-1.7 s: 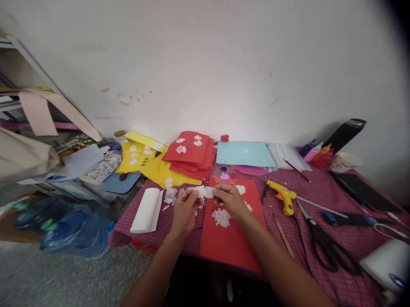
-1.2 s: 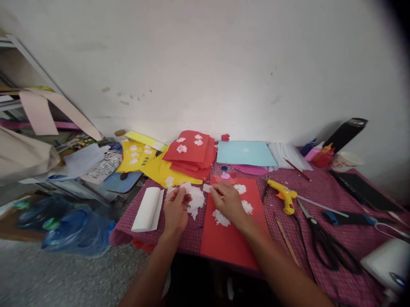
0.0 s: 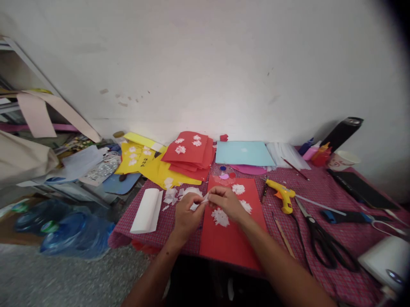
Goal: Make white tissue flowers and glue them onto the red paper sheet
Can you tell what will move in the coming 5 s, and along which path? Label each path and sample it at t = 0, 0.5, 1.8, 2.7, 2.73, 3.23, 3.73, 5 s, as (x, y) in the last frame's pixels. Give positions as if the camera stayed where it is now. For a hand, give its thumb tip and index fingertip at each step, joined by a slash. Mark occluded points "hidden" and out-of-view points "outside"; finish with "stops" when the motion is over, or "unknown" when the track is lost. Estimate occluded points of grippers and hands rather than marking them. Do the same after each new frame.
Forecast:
small white tissue piece: (206, 198) (205, 199) (204, 196) (213, 195) (213, 195) (213, 192) (217, 188) (219, 188)
left hand: (206, 201)/(205, 205) (199, 195)/(200, 200) (198, 194)/(200, 199) (198, 198)/(199, 203) (198, 198)/(199, 203) (191, 191)/(192, 190) (187, 190)/(189, 190) unknown
right hand: (208, 196)/(210, 201) (209, 197)/(210, 199) (204, 199)/(207, 189) (212, 200)/(209, 190) (212, 200)/(209, 190) (211, 194)/(214, 189) (215, 190)/(218, 184) (216, 187)/(220, 183)

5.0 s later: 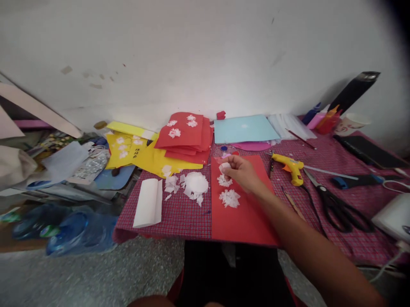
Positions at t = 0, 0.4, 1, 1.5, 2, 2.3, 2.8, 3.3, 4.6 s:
small white tissue piece: (224, 168) (220, 170) (220, 170) (245, 205) (252, 218) (230, 191) (238, 163) (236, 163) (221, 156)
thin wooden-handled brush: (294, 206) (294, 206) (294, 206) (294, 206) (294, 206) (299, 203) (309, 198) (270, 152) (301, 164)
right hand: (222, 168)/(224, 163) (218, 172)/(220, 166) (219, 175)/(217, 165) (247, 211)/(240, 195) (259, 234)/(250, 205) (293, 207)/(288, 197) (303, 207)/(289, 192) (263, 156)/(261, 151) (279, 160)/(276, 158)

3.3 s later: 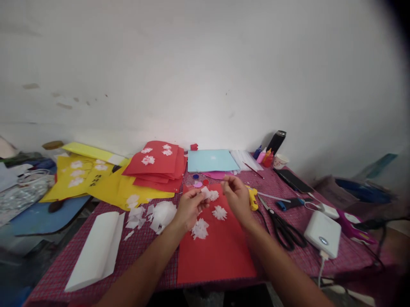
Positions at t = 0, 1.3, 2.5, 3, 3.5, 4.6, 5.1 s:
small white tissue piece: (205, 192) (192, 185) (190, 187) (162, 213) hidden hidden hidden
thin wooden-handled brush: (231, 182) (252, 192) (245, 185) (243, 187) (244, 188) (274, 247) (266, 252)
left hand: (209, 193)/(205, 195) (196, 185)/(192, 187) (193, 185)/(190, 185) (167, 214)/(169, 208) (171, 235)/(180, 229) (183, 257)/(191, 249) (179, 253)/(189, 241)
right hand: (226, 185)/(224, 181) (237, 188)/(235, 187) (236, 183)/(238, 192) (233, 186)/(235, 194) (234, 187)/(236, 193) (257, 243)/(251, 236) (248, 247)/(244, 239)

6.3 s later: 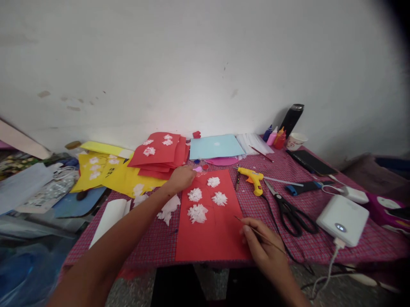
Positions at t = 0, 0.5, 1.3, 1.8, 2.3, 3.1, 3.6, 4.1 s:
thin wooden-handled brush: (264, 238) (255, 242) (293, 258) (256, 225) (253, 221) stops
left hand: (195, 175)/(193, 178) (187, 183)/(187, 186) (202, 262)/(213, 250) (205, 266)/(213, 250) (203, 267)/(213, 249) (203, 265)/(212, 248) stops
right hand: (246, 230)/(241, 225) (243, 233)/(237, 227) (267, 241)/(257, 232) (263, 217)/(249, 207) (255, 184)/(259, 181) (253, 183)/(258, 179) (238, 181)/(240, 182) (241, 182)/(241, 179)

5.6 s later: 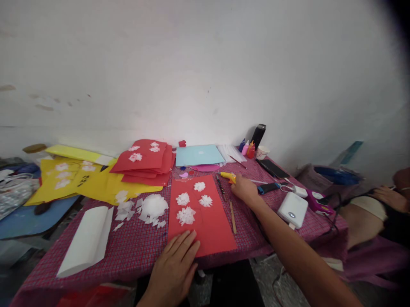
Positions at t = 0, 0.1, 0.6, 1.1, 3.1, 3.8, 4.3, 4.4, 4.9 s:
white paper cup: (261, 153) (261, 153) (261, 153) (261, 153) (264, 151) (219, 163) (204, 168) stops
left hand: (190, 261)/(201, 244) (189, 261)/(201, 244) (190, 261)/(201, 244) (190, 262)/(201, 245) (180, 185)/(183, 183) (182, 189)/(185, 188) stops
right hand: (236, 183)/(238, 180) (234, 184)/(237, 180) (234, 195)/(233, 194) (236, 215)/(233, 210) (269, 151)/(270, 152) (223, 161)/(225, 163) (208, 165)/(210, 167) stops

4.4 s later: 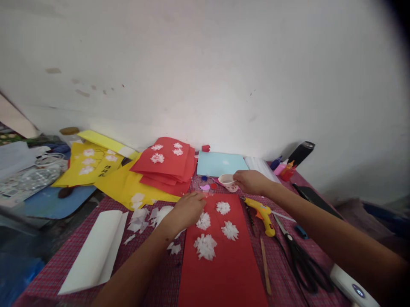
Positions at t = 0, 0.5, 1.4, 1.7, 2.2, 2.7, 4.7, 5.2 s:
white paper cup: (229, 182) (228, 183) (225, 184) (225, 185) (224, 185) (223, 184) (314, 171) (304, 176)
right hand: (236, 183)/(238, 184) (237, 183)/(237, 184) (236, 184)/(234, 183) (236, 184)/(232, 183) (235, 183)/(231, 183) (234, 185)/(230, 183) (316, 175)/(316, 177) (309, 180)/(309, 176)

